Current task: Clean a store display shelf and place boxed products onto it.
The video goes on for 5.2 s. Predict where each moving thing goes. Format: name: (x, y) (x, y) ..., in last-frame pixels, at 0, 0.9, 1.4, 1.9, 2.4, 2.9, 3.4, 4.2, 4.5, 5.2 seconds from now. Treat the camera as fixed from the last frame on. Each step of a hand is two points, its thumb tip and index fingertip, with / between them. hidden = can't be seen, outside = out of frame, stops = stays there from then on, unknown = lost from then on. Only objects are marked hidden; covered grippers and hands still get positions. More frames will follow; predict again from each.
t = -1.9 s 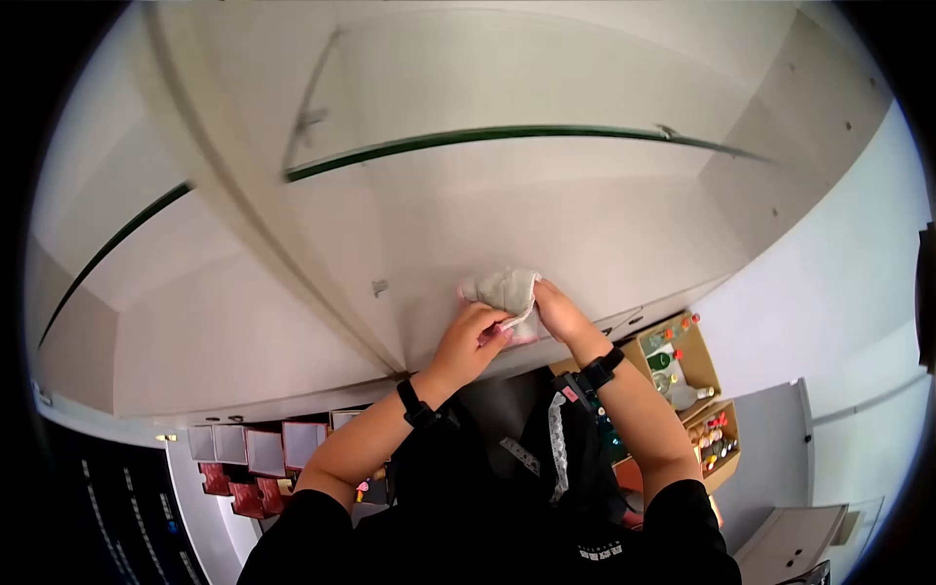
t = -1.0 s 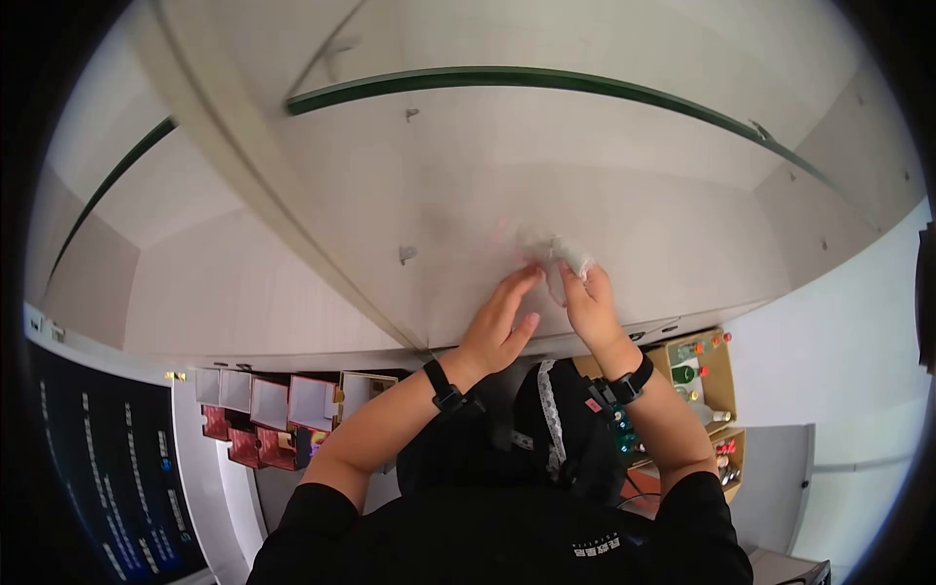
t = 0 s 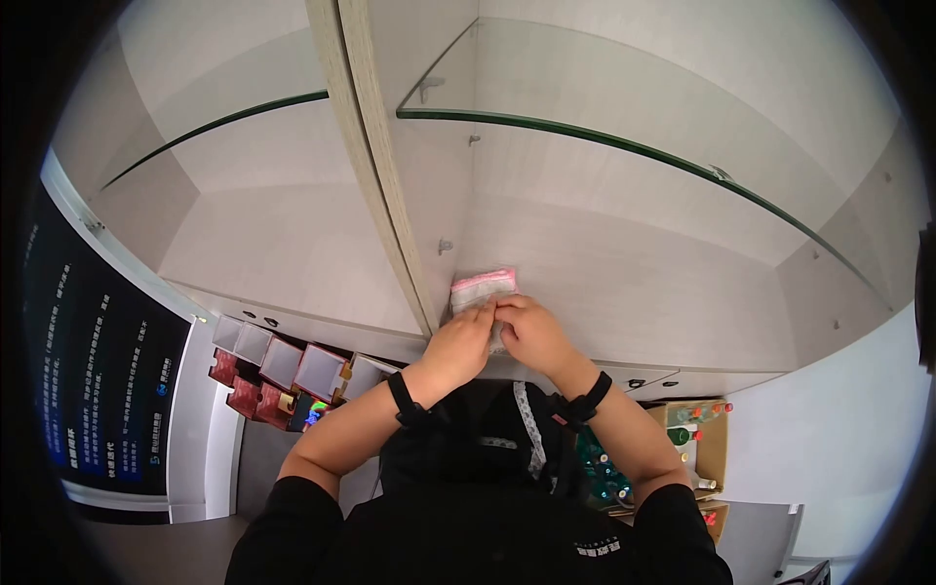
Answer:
white cleaning cloth with pink trim: (484, 300) (488, 277) (501, 214) (496, 203) (496, 234) (493, 216) (482, 200) (492, 281) (486, 296) (489, 286)
left hand: (483, 337)/(491, 306) (501, 304)/(491, 284) (512, 238)/(504, 224) (503, 219)/(497, 214) (506, 262)/(503, 248) (504, 243)/(496, 239) (505, 210)/(501, 209) (491, 311)/(487, 287) (490, 329)/(485, 299) (506, 320)/(491, 280)
right hand: (502, 330)/(492, 313) (507, 295)/(502, 284) (516, 233)/(511, 230) (505, 216)/(502, 210) (513, 256)/(509, 248) (512, 242)/(512, 237) (513, 199)/(512, 202) (504, 306)/(500, 286) (497, 324)/(494, 300) (499, 306)/(493, 283)

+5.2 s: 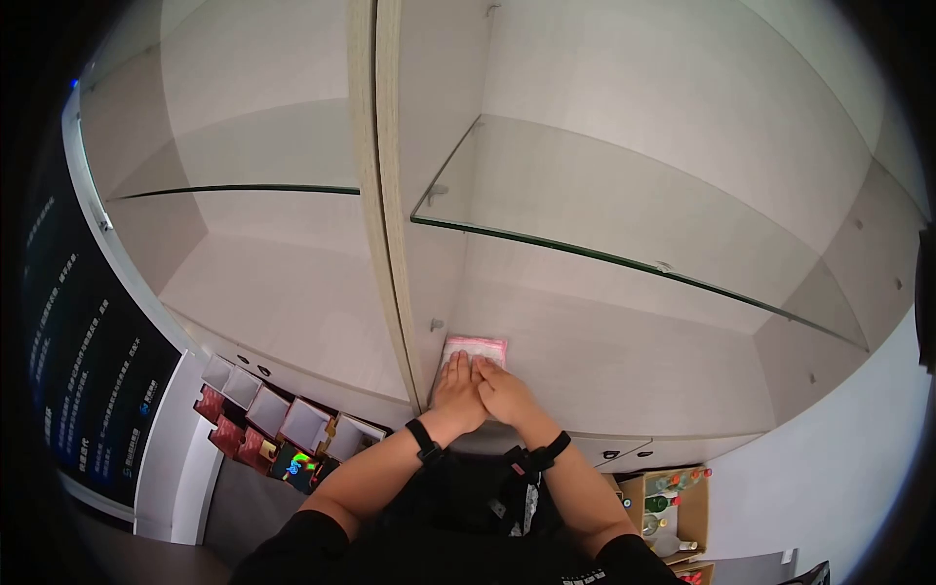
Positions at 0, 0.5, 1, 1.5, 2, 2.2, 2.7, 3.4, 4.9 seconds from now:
white cleaning cloth with pink trim: (474, 360) (485, 327) (488, 300) (491, 295) (492, 306) (492, 316) (485, 370) (495, 325) (518, 356)
left hand: (488, 393)/(476, 355) (505, 368)/(492, 326) (506, 331)/(491, 296) (507, 326)/(492, 292) (509, 339)/(494, 302) (506, 354)/(495, 314) unknown
right hand: (482, 379)/(477, 357) (479, 340)/(484, 326) (478, 312)/(487, 298) (483, 308)/(490, 294) (485, 317)/(492, 304) (483, 334)/(489, 317) (476, 392)/(487, 369) (491, 339)/(496, 324) (509, 377)/(522, 356)

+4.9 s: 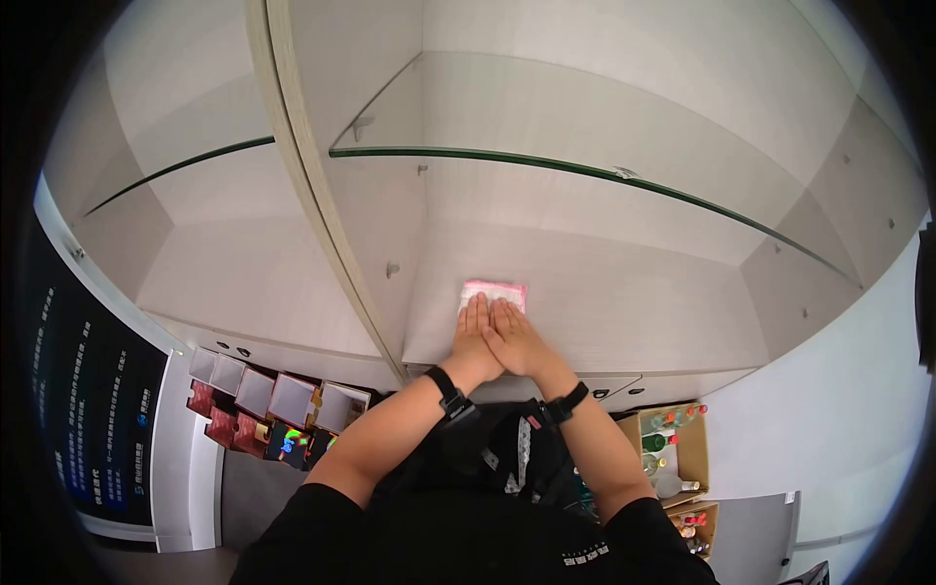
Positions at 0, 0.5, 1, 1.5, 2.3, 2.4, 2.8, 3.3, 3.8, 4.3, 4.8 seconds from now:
white cleaning cloth with pink trim: (493, 304) (502, 310) (510, 254) (513, 243) (516, 334) (515, 329) (514, 268) (522, 243) (512, 303) (510, 322) (599, 330)
left hand: (506, 345)/(493, 303) (475, 330)/(486, 317) (457, 322)/(468, 318) (463, 317)/(471, 317) (454, 308)/(460, 315) (446, 302)/(450, 314) (445, 307)/(446, 315) (454, 309)/(455, 319) (447, 304)/(448, 313) (447, 295)/(446, 308) (447, 293)/(446, 305)
right hand: (485, 327)/(497, 304) (498, 335)/(504, 309) (508, 274)/(502, 247) (508, 259)/(502, 237) (514, 353)/(507, 325) (514, 345)/(505, 317) (512, 289)/(502, 265) (517, 264)/(509, 242) (509, 325)/(504, 297) (487, 333)/(496, 303) (575, 338)/(586, 312)

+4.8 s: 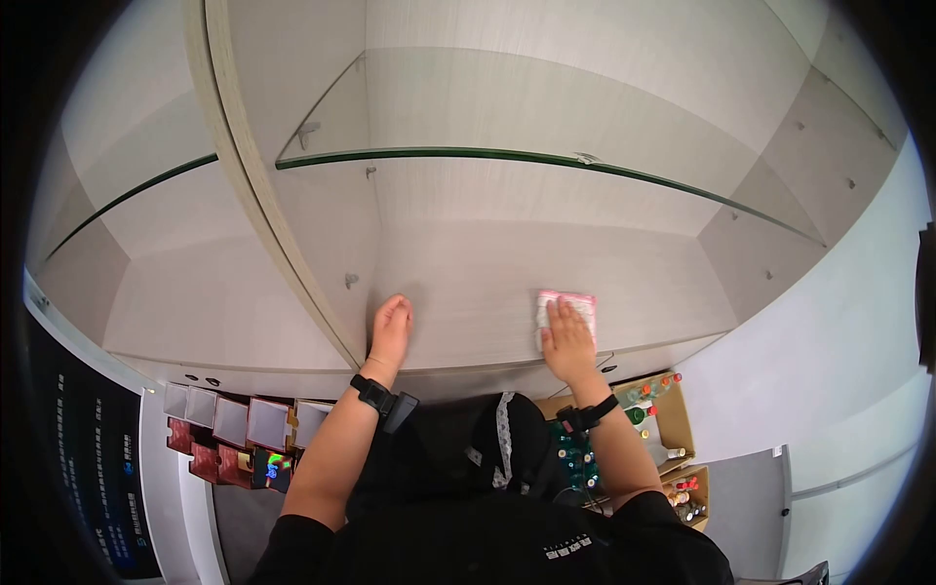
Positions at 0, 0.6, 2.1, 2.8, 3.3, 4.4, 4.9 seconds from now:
white cleaning cloth with pink trim: (566, 320) (538, 326) (574, 331) (467, 305) (609, 288) (487, 276) (610, 276)
right hand: (542, 331)/(551, 303) (515, 336)/(526, 305) (549, 331)/(567, 307) (451, 329)/(446, 296) (583, 294)/(590, 272) (471, 295)/(468, 267) (583, 280)/(592, 262)

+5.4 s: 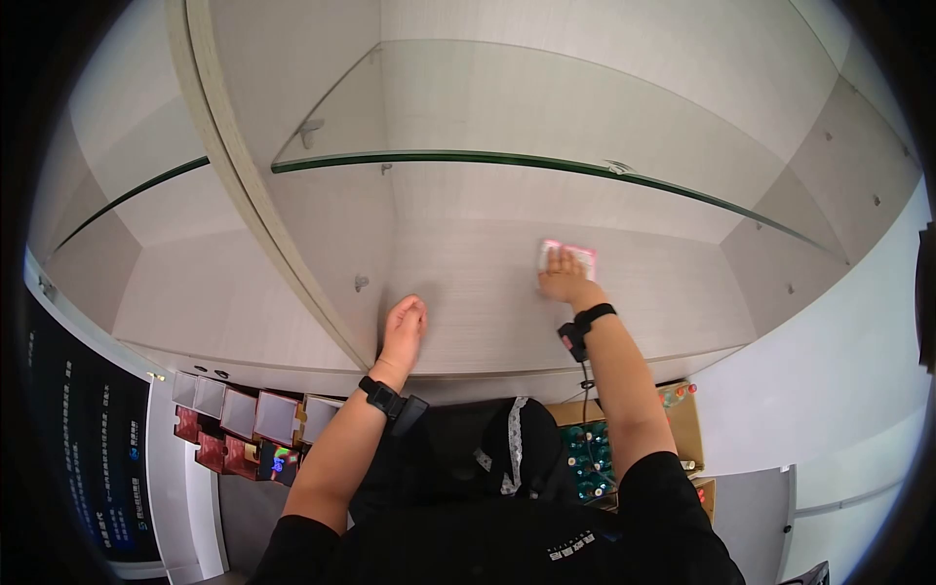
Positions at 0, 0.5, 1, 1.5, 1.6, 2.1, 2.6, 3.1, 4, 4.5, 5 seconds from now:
white cleaning cloth with pink trim: (566, 265) (590, 256) (613, 247) (611, 250) (587, 246) (525, 246) (626, 258) (566, 266) (689, 314) (675, 314) (568, 309)
left hand: (419, 306)/(420, 318) (419, 315)/(419, 323) (418, 315)/(418, 326) (418, 318)/(418, 328) (417, 316)/(417, 326) (417, 314)/(418, 325) (424, 306)/(424, 321) (423, 300)/(423, 315) (420, 292)/(419, 306) (424, 290)/(425, 303) (544, 293)/(540, 306)

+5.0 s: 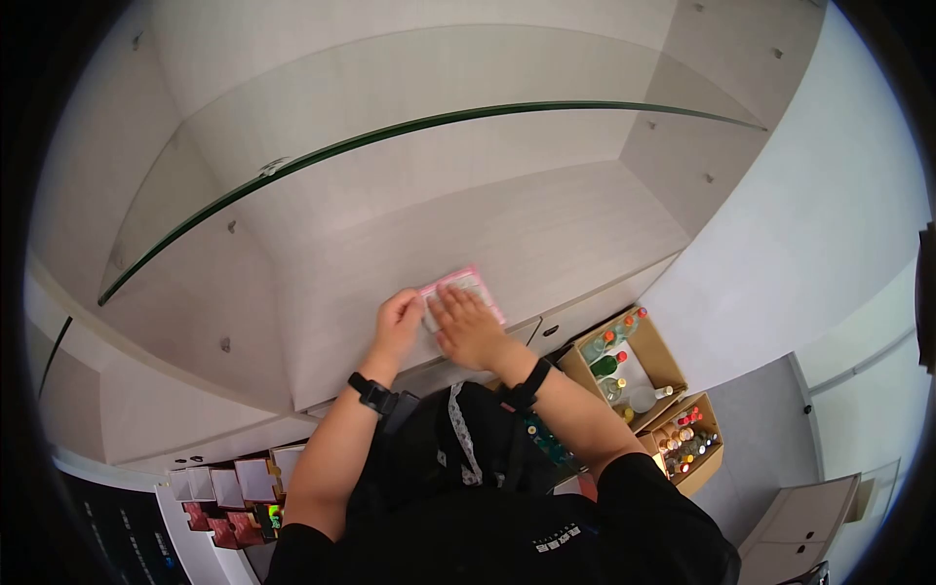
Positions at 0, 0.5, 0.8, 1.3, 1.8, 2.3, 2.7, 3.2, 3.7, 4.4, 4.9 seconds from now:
white cleaning cloth with pink trim: (459, 301) (556, 261) (605, 252) (502, 285) (514, 254) (608, 234) (534, 238) (463, 238) (592, 210) (488, 215) hidden
left hand: (419, 299)/(420, 314) (435, 302)/(434, 316) (430, 299)/(430, 316) (443, 308)/(442, 322) (438, 309)/(437, 322) (446, 312)/(442, 325) (440, 310)/(437, 323) (439, 314)/(437, 325) (446, 316)/(441, 330) (446, 311)/(443, 322) (448, 306)/(445, 315)
right hand: (440, 333)/(435, 296) (537, 279)/(536, 248) (581, 257)/(588, 235) (485, 314)/(480, 279) (501, 279)/(494, 248) (583, 242)/(592, 225) (513, 256)/(518, 230) (453, 265)/(440, 237) (569, 213)/(579, 199) (469, 228)/(472, 206) unknown

